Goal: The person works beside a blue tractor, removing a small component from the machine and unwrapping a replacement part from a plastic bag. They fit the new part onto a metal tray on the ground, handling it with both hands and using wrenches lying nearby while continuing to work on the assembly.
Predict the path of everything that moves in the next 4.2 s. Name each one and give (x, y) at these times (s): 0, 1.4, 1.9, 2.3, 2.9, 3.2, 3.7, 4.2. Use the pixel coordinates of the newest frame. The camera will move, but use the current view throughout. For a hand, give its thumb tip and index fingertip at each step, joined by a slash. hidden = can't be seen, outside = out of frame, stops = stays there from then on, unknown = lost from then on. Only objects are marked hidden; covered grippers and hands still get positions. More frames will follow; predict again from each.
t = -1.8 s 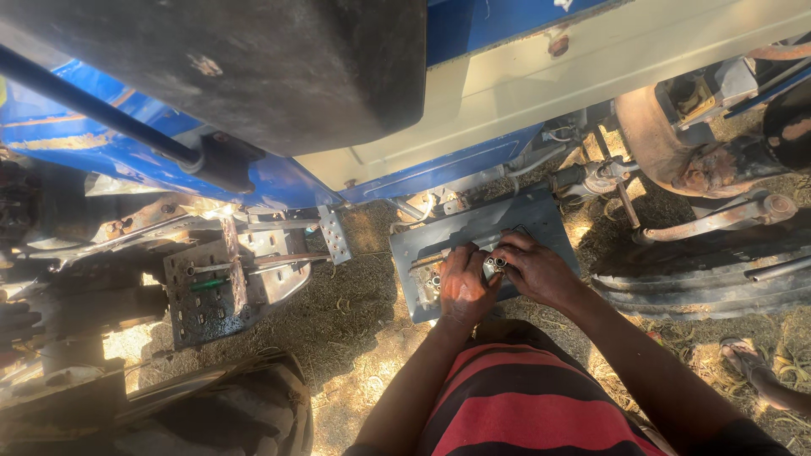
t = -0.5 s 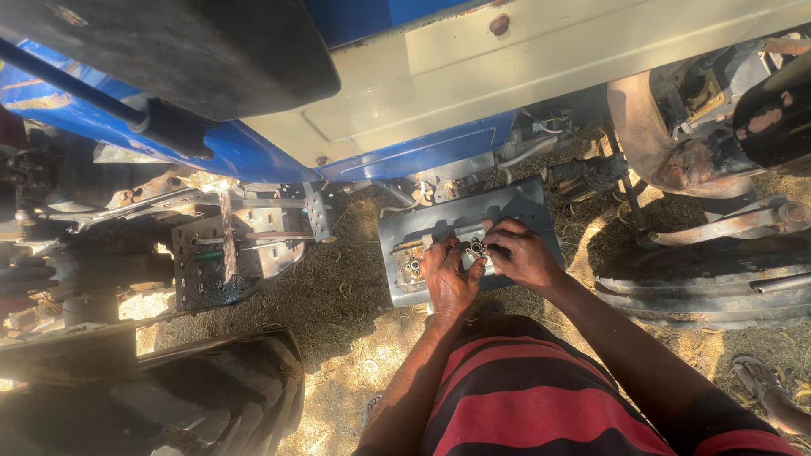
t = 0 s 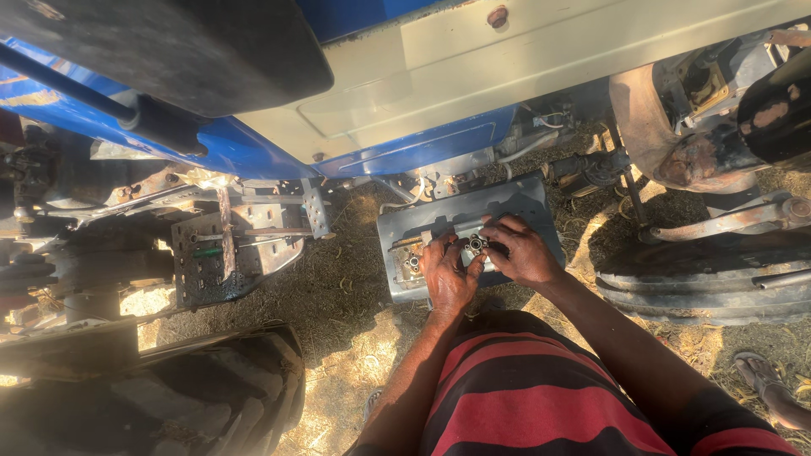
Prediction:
small metal pump part with round port: (475, 244) (474, 244) (470, 246) (461, 245) stops
left hand: (483, 258)/(463, 243) (482, 257)/(462, 240) (471, 260)/(457, 233) (458, 254)/(452, 241) (449, 252)/(448, 240) stops
right hand: (485, 250)/(485, 235) (484, 250)/(481, 233) (477, 250)/(472, 236) (464, 252)/(463, 236) (457, 258)/(469, 250) stops

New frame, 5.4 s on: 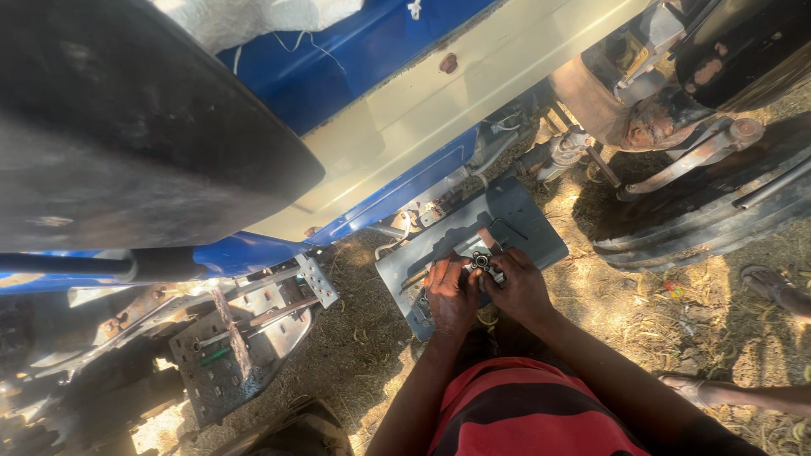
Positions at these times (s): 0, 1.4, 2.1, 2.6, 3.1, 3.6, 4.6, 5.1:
small metal pump part with round port: (480, 262) (481, 260) (480, 260) (479, 258) (489, 255) (502, 254) stops
left hand: (478, 270)/(468, 262) (469, 257)/(478, 246) (474, 258)/(479, 245) (473, 267)/(469, 246) (494, 262)/(483, 248) (508, 260)/(493, 246) stops
right hand: (486, 275)/(493, 265) (478, 266)/(486, 252) (477, 268)/(485, 252) (500, 261)/(491, 243) (503, 256)/(495, 245) (513, 255)/(505, 243) stops

